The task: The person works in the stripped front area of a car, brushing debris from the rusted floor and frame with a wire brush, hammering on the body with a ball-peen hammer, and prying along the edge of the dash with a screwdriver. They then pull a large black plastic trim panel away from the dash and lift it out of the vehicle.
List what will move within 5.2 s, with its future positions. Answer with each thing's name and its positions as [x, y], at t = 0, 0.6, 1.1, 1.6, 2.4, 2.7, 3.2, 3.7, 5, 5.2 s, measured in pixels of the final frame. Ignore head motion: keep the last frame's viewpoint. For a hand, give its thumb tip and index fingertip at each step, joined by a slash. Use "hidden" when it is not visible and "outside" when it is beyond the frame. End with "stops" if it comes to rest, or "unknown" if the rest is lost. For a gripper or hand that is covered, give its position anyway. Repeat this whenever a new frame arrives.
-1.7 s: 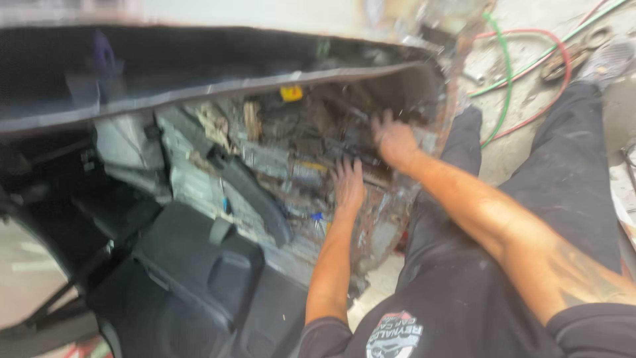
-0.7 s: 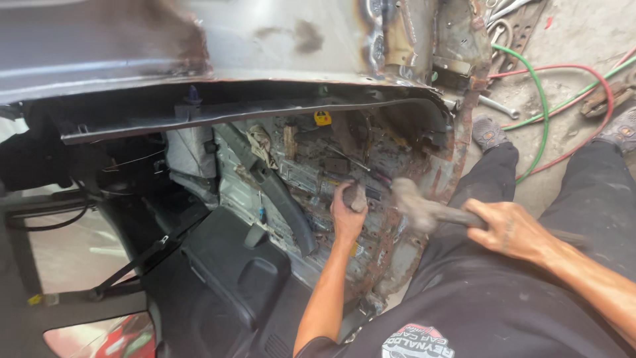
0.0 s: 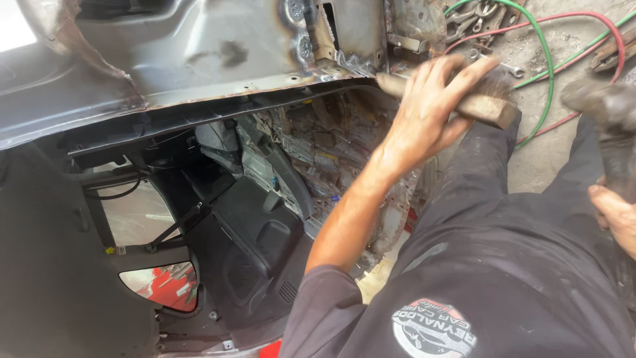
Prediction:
ball-peen hammer: [618, 164] [532, 112] [544, 115] [539, 134] [515, 104] [513, 102] [499, 102] [506, 96] [564, 150] [573, 86]
wooden-handled wire brush: [447, 98] [442, 86] [445, 52] [403, 2] [415, 21] [420, 16] [417, 17] [416, 26] [429, 19] [417, 25]
left hand: [466, 115]/[485, 58] [457, 109]/[494, 62] [432, 73]/[448, 29] [404, 60]/[394, 16] [413, 46]/[404, 24] outside/[408, 22] outside/[409, 20] outside/[409, 28] outside/[415, 24] outside/[401, 25]
right hand: [589, 187]/[595, 194] [494, 108]/[526, 94] [524, 91]/[527, 78] [517, 144]/[529, 127] [498, 86]/[495, 78] [500, 95]/[506, 87] [486, 83]/[501, 83] [496, 89]/[502, 83] [582, 78]/[578, 87] [555, 89]/[563, 77]

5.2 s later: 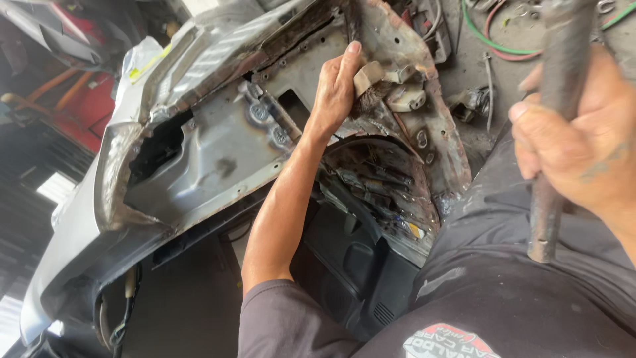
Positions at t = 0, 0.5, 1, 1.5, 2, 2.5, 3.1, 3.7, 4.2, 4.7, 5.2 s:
ball-peen hammer: [558, 99] [499, 124] [536, 98] outside outside [576, 210] [617, 197] [484, 209] [414, 199] [356, 191] [356, 191]
wooden-handled wire brush: [366, 78] [357, 75] [372, 88] [419, 131] [395, 178] [377, 173] stops
large black plastic trim panel: [248, 207] [248, 207] [248, 207] [248, 207] [248, 207] [248, 207] [263, 190] [273, 195] [255, 203] [217, 223] [201, 228]
left hand: [351, 44]/[360, 76] [338, 47]/[357, 74] [356, 45]/[365, 73] [428, 97]/[432, 115] [411, 154]/[416, 160] [379, 149]/[365, 139] [369, 123]/[373, 120] [366, 137]/[377, 137] [369, 130]/[376, 129] [344, 146]/[344, 135] [265, 194]/[264, 178]
right hand: [530, 113]/[537, 93] [480, 134]/[489, 122] [496, 110]/[504, 100] [593, 112]/[593, 106] outside [565, 234]/[597, 213] [581, 200]/[613, 167] [469, 222]/[467, 194] [427, 173]/[421, 163] [354, 162]/[336, 152] [339, 155]/[334, 151]

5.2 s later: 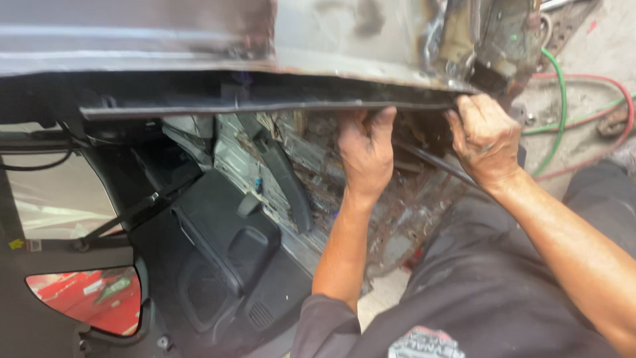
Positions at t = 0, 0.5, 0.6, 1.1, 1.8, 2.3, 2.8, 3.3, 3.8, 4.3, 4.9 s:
large black plastic trim panel: [308, 96] [310, 90] [317, 81] [308, 60] [440, 112] [447, 109] [434, 114] [386, 127] [379, 119] [382, 108] [369, 110]
left hand: [391, 107]/[370, 85] [366, 98]/[345, 75] [361, 97]/[338, 71] [312, 76]/[266, 46] [493, 134]/[452, 103] [488, 138]/[448, 102] [483, 137]/[448, 109] [484, 120]/[486, 120] [503, 115]/[502, 105] [506, 121]/[520, 120] [502, 127]/[513, 117]
right hand: [451, 115]/[459, 107] [464, 111]/[470, 113] [465, 103]/[477, 113] [464, 97]/[476, 103] [477, 101]/[497, 106] [471, 101]/[492, 108] [492, 98]/[509, 104] [521, 78]/[521, 81] [545, 79]/[553, 88] [533, 68]/[546, 77] [481, 88]/[512, 81]

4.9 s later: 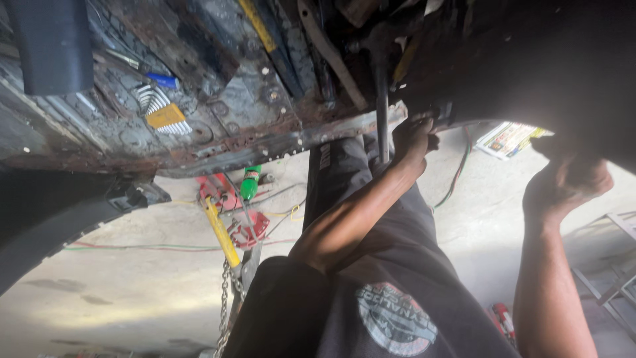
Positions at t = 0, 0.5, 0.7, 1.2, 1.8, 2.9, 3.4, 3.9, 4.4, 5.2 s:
large black plastic trim panel: [532, 75] [576, 71] [598, 65] [576, 26] outside outside outside outside outside outside
left hand: [432, 114]/[438, 109] [478, 120]/[481, 67] [472, 119]/[483, 63] [564, 152]/[577, 128] [550, 133]/[542, 109] [490, 116]/[503, 85] [536, 132]/[540, 99] outside unknown
right hand: [568, 143]/[556, 141] [573, 138]/[553, 135] [569, 128]/[554, 128] [493, 123]/[507, 112] [482, 106]/[487, 109] [470, 105]/[476, 116] [499, 119]/[514, 118] [567, 138]/[574, 155] [547, 125]/[551, 139] [565, 140]/[573, 158]

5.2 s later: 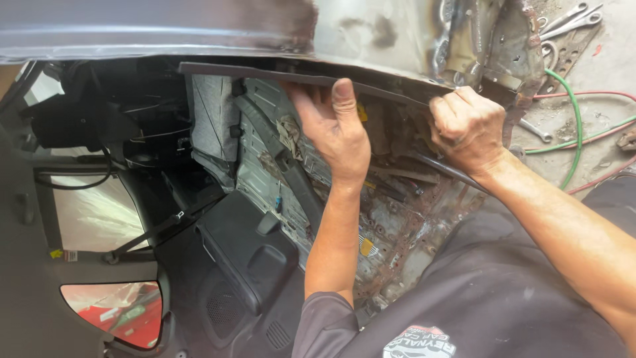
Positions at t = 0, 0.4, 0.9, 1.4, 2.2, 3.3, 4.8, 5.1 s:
large black plastic trim panel: [333, 78] [337, 90] [336, 89] [363, 117] [358, 121] [357, 109] [377, 100] [362, 100]
left hand: [343, 85]/[289, 64] [365, 92]/[306, 71] [370, 87]/[303, 72] [348, 112]/[309, 111] [325, 129]/[313, 91] [448, 127]/[446, 105] [389, 124]/[375, 97] [386, 96]/[368, 89]
right hand: [435, 114]/[443, 117] [415, 111]/[420, 99] [417, 109]/[429, 109] [481, 141]/[504, 108] [468, 138]/[473, 113] [457, 120]/[459, 120] [422, 128]/[426, 101] [451, 141]/[463, 104]

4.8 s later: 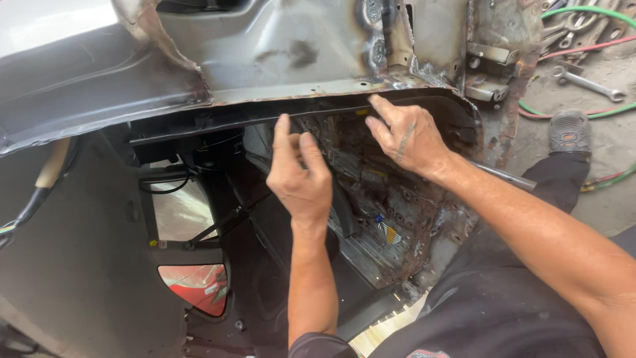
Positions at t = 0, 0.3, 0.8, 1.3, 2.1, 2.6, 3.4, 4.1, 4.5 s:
left hand: [309, 133]/[287, 114] [306, 108]/[292, 104] [376, 118]/[366, 110] [380, 111]/[373, 114] [373, 113]/[361, 115] [380, 112]/[374, 115] [380, 114]/[374, 105] [385, 115]/[378, 107] [368, 120]/[357, 101]
right hand: [373, 125]/[375, 98] [416, 131]/[421, 92] [401, 118]/[411, 120] [390, 113]/[384, 115] [391, 110]/[381, 114] [389, 111]/[379, 110] [388, 112]/[384, 118] [393, 117]/[380, 114] [376, 116]/[357, 108]

